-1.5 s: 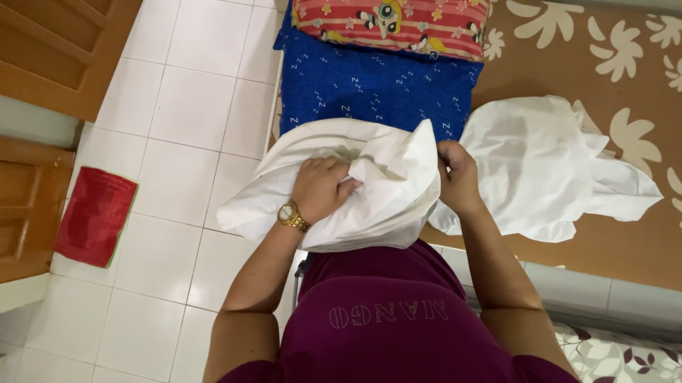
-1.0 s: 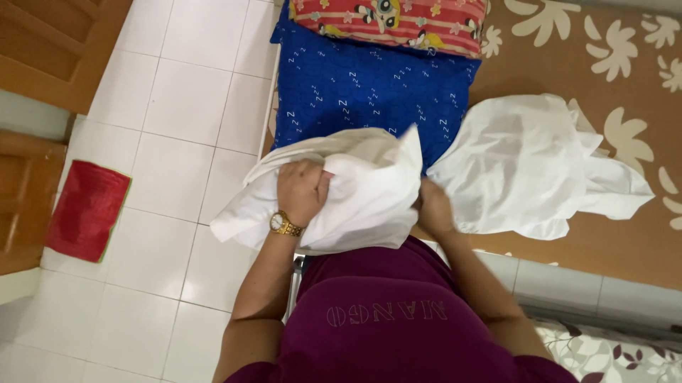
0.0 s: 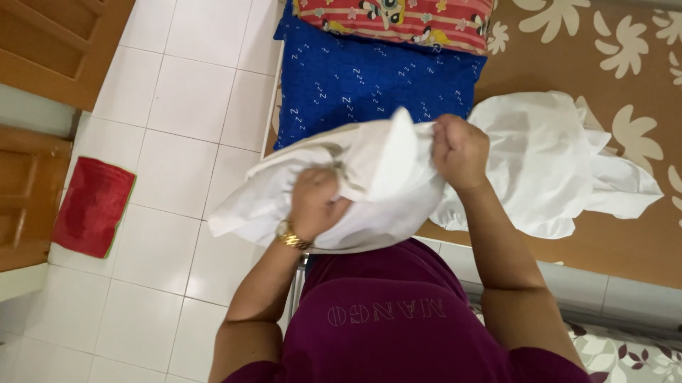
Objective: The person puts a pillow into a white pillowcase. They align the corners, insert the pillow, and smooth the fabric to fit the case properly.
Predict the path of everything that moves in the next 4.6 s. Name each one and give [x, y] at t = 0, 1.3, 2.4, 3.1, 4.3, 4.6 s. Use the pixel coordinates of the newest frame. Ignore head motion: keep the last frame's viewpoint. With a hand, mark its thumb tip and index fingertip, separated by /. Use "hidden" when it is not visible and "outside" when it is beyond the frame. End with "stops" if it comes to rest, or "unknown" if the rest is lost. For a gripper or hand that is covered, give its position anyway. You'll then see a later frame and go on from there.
white pillowcase: [346, 186] [350, 181] [366, 191] [384, 183] [395, 135] [396, 122]
left hand: [362, 194]/[350, 191] [313, 162]/[311, 166] [365, 150]/[363, 152] [402, 193]/[399, 174] [324, 187]/[319, 189] [352, 161]/[349, 176]
right hand: [437, 122]/[437, 125] [430, 210]/[429, 209] [445, 125]/[445, 128] [467, 129]/[467, 125] [435, 127]/[447, 100] [419, 113]/[439, 86]

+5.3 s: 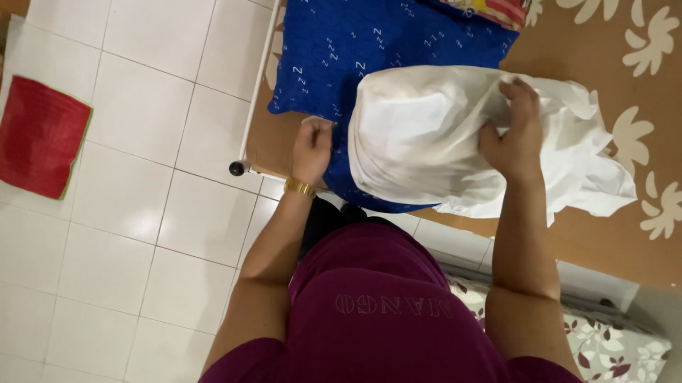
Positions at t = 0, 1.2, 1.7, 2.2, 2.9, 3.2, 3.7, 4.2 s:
white pillowcase: [437, 133] [461, 197] [469, 179] [479, 121] [493, 39] [459, 96] [420, 114] [403, 152]
blue pillow with Z pattern: [352, 181] [362, 137] [347, 185] [383, 129] [396, 120] [361, 156] [323, 152] [310, 157]
left hand: [329, 131]/[330, 130] [395, 146]/[387, 151] [345, 138]/[340, 138] [313, 138]/[310, 131] [345, 157]/[335, 160] [366, 110]/[374, 118] [359, 127]/[367, 138] [309, 166]/[302, 177]
right hand: [495, 121]/[503, 91] [404, 249]/[399, 243] [437, 224]/[448, 208] unknown

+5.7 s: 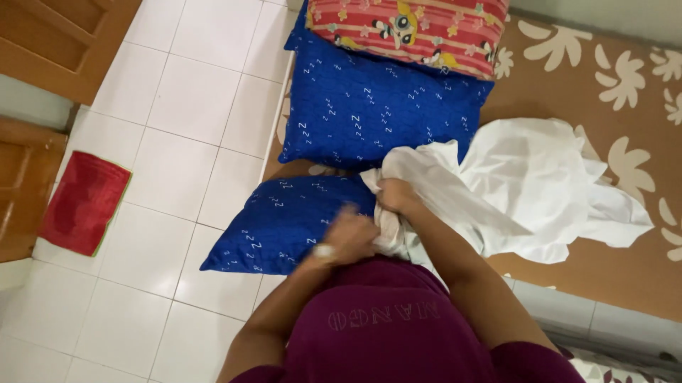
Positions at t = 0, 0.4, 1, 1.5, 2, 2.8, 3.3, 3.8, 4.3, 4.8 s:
white pillowcase: [432, 197] [434, 196] [402, 25] [422, 77] [456, 103] [429, 114] [416, 106] [418, 104] [438, 119] [391, 101]
blue pillow with Z pattern: [314, 218] [331, 204] [433, 165] [434, 191] [438, 228] [438, 237] [413, 229] [428, 247] [452, 268] [424, 236]
left hand: [370, 241]/[365, 238] [239, 200]/[238, 200] [424, 304]/[445, 277] [433, 251]/[437, 205] [405, 183]/[412, 176] [406, 212]/[397, 216] [363, 109]/[362, 101] [369, 188]/[365, 200] [436, 238]/[421, 240] [399, 191]/[390, 199]
right hand: [382, 195]/[381, 191] [402, 183]/[397, 178] [481, 138]/[470, 121] [464, 136]/[460, 134] [460, 184]/[461, 181] [497, 177]/[506, 170] [454, 207]/[452, 192] [491, 221]/[494, 210] [481, 134]/[482, 119] [463, 128]/[457, 100]

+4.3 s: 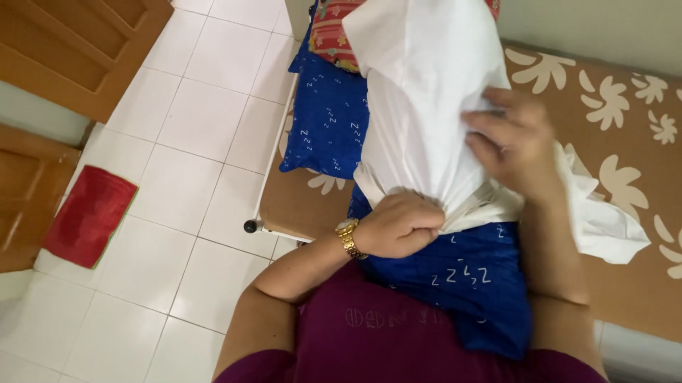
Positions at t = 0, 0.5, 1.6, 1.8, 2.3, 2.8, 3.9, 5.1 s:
white pillowcase: [432, 117] [389, 107] [373, 115] [375, 118] [412, 110] [417, 120] [344, 134] [340, 121]
blue pillow with Z pattern: [448, 255] [421, 233] [397, 218] [393, 227] [411, 256] [418, 257] [385, 221] [336, 213]
left hand: [432, 227]/[418, 229] [397, 189]/[388, 196] [331, 150]/[333, 138] [325, 152]/[323, 130] [357, 119]/[362, 109] [354, 144]/[357, 141] [349, 176]/[339, 159] [285, 153]/[285, 146]
right hand: [470, 132]/[471, 117] [455, 133]/[449, 107] [437, 147]/[433, 143] [439, 158]/[434, 155] [452, 211]/[443, 207] [478, 195]/[471, 193] [406, 189]/[399, 175] [426, 209]/[419, 192]

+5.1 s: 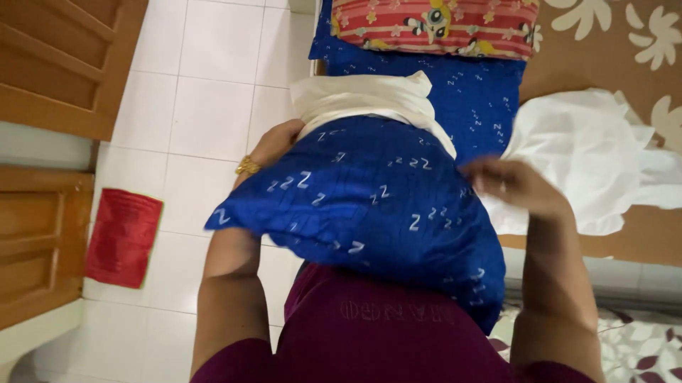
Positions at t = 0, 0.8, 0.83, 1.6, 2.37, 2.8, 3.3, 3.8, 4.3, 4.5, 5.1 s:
white pillowcase: [368, 101] [377, 116] [379, 113] [360, 246] [369, 198] [372, 178] [367, 171] [358, 153] [462, 225] [443, 167] [418, 152]
blue pillow with Z pattern: [373, 197] [359, 207] [360, 203] [373, 125] [391, 227] [379, 252] [381, 242] [376, 218] [379, 192] [413, 220] [401, 208]
left hand: [313, 142]/[312, 134] [296, 187]/[290, 180] [296, 192]/[289, 185] [261, 195]/[264, 184] [309, 148]/[323, 152] [327, 156]/[333, 160] [336, 169]/[335, 168] [278, 172]/[277, 167] [437, 210]/[435, 169] [460, 289]/[472, 233] [442, 253]/[437, 213]
right hand: [473, 186]/[462, 167] [457, 204]/[466, 186] [458, 205]/[466, 187] [466, 236]/[468, 207] [436, 192]/[423, 161] [406, 217]/[384, 202] [407, 183]/[404, 167] [454, 234]/[460, 215] [455, 226]/[454, 223] [502, 209]/[502, 203] [468, 185]/[470, 171]

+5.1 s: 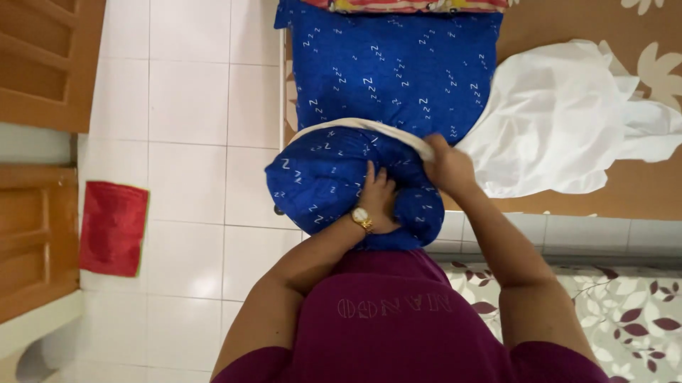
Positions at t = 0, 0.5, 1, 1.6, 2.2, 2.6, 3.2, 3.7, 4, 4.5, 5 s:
white pillowcase: [373, 128] [340, 124] [324, 152] [298, 158] [308, 157] [298, 161] [302, 161] [337, 153] [321, 158] [320, 151] [305, 162]
blue pillow with Z pattern: [362, 186] [366, 195] [370, 209] [359, 210] [365, 210] [361, 215] [355, 223] [370, 220] [359, 219] [375, 209] [389, 197]
left hand: [404, 225]/[398, 187] [341, 213]/[309, 169] [370, 206]/[354, 172] [343, 198]/[321, 174] [357, 208]/[337, 183] [366, 211]/[346, 183] [269, 187]/[272, 177] [310, 168]/[302, 162] [297, 191]/[285, 189] [304, 206]/[299, 202] [303, 216]/[293, 201]
right hand: [424, 157]/[424, 143] [387, 117]/[385, 116] [370, 160]/[375, 136] [346, 159]/[344, 152] [375, 143]/[372, 137] [352, 142]/[349, 141] [347, 159]/[338, 150] [336, 264]/[313, 221] [352, 236]/[341, 228] [365, 246]/[349, 214] [363, 220]/[352, 217]

